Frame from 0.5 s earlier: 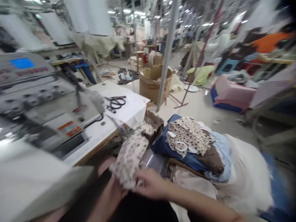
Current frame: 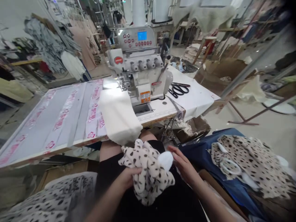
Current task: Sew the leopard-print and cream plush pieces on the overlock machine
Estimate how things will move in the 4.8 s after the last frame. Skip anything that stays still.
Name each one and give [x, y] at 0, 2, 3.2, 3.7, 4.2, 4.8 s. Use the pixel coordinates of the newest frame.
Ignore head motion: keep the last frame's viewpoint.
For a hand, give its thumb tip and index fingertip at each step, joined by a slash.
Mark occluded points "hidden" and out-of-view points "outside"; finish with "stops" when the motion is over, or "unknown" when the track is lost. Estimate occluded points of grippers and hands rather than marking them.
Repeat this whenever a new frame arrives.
leopard-print plush piece with ears: [148, 170] [125, 166] [133, 150] [131, 150] [135, 159] [134, 157]
left hand: [142, 169]/[146, 167] [132, 193]/[121, 164] [139, 193]/[146, 186] [124, 161]/[128, 155] [118, 160]/[120, 154] [108, 157]/[109, 150]
right hand: [173, 154]/[168, 149] [138, 162]/[138, 156] [144, 142]/[143, 136] [149, 146]/[150, 139] [149, 162]/[146, 150] [155, 155]/[156, 149]

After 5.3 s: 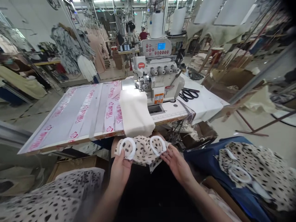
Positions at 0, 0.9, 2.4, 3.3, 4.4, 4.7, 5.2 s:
leopard-print plush piece with ears: [142, 150] [151, 157] [130, 122] [134, 118] [140, 118] stops
left hand: [124, 150]/[124, 142] [143, 158]/[140, 145] [131, 86]/[130, 91] [138, 92]/[138, 95] [138, 92]/[138, 94] [138, 92]/[139, 93] [136, 91]/[137, 90]
right hand: [174, 149]/[169, 144] [150, 152]/[149, 152] [145, 117]/[144, 113] [144, 126]/[142, 130] [147, 93]/[146, 93] stops

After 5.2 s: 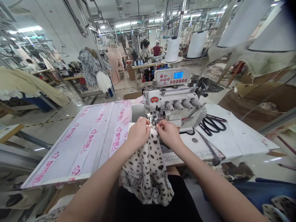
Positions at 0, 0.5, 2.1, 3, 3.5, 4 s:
leopard-print plush piece with ears: [148, 168] [148, 166] [146, 161] [140, 158] [146, 155] [139, 152]
left hand: [147, 126]/[148, 125] [146, 124]/[147, 123] [146, 125]/[146, 128] [143, 113]/[145, 114] [134, 151]/[131, 140] unknown
right hand: [158, 126]/[158, 129] [159, 125]/[157, 126] [160, 173]/[168, 182] [156, 150]/[167, 156] [160, 158]/[160, 166] [158, 167]/[157, 177]

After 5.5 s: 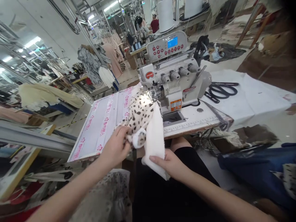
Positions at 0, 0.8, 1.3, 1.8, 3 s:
leopard-print plush piece with ears: [138, 117] [134, 113] [134, 138] [140, 138] [147, 138]
cream plush piece: [155, 139] [153, 140] [158, 147] [162, 149] [165, 135]
left hand: [126, 144]/[131, 138] [118, 130]/[118, 123] [139, 181]/[141, 177] [147, 179]/[152, 177] [161, 188]/[165, 187]
right hand: [151, 158]/[148, 159] [156, 160]/[154, 159] [156, 176]/[154, 176] [161, 193]/[162, 186] [166, 186]/[172, 198]

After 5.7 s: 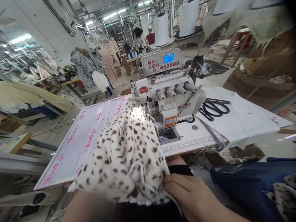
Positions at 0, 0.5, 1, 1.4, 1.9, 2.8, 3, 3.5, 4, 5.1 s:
leopard-print plush piece with ears: [127, 157] [126, 141] [133, 138] [131, 137] [141, 136] [136, 139] [137, 137] [136, 138] [134, 137] [129, 123]
cream plush piece: [162, 155] [161, 165] [105, 163] [103, 165] [107, 157] [118, 164] [117, 163] [120, 166] [115, 165] [151, 130]
right hand: [172, 188]/[164, 194] [165, 163]/[159, 169] [162, 162]/[154, 167] [162, 163]/[154, 168] [159, 167]/[154, 173] [163, 154]/[155, 159] [161, 148]/[154, 151] [161, 146]/[154, 150] [160, 142]/[152, 145] [153, 137]/[152, 136]

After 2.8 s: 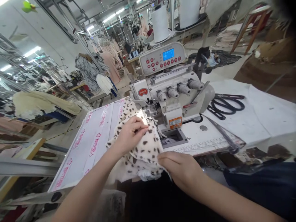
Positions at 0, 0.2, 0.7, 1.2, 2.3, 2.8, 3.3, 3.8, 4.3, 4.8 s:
leopard-print plush piece with ears: [138, 145] [138, 142] [138, 144] [135, 142] [130, 128] [128, 128] [127, 127] [127, 127] [128, 127] [133, 130]
cream plush piece: [120, 173] [119, 172] [122, 175] [117, 174] [154, 134] [154, 141] [131, 168] [156, 142] [153, 137] [108, 176]
left hand: [147, 129]/[149, 129] [146, 126]/[148, 126] [144, 132]/[148, 130] [144, 128]/[147, 127] [141, 139]/[150, 126] [145, 135]/[155, 130] [144, 129]/[151, 127] [144, 139]/[154, 129] [142, 140]/[146, 130] [153, 159]/[149, 150]
right hand: [167, 161]/[159, 166] [166, 154]/[158, 158] [165, 153]/[157, 157] [163, 147]/[155, 151] [156, 142]/[155, 140] [158, 146]/[165, 152] [155, 140]/[159, 145] [156, 145]/[158, 148] [153, 149]/[156, 147] [159, 147]/[154, 150]

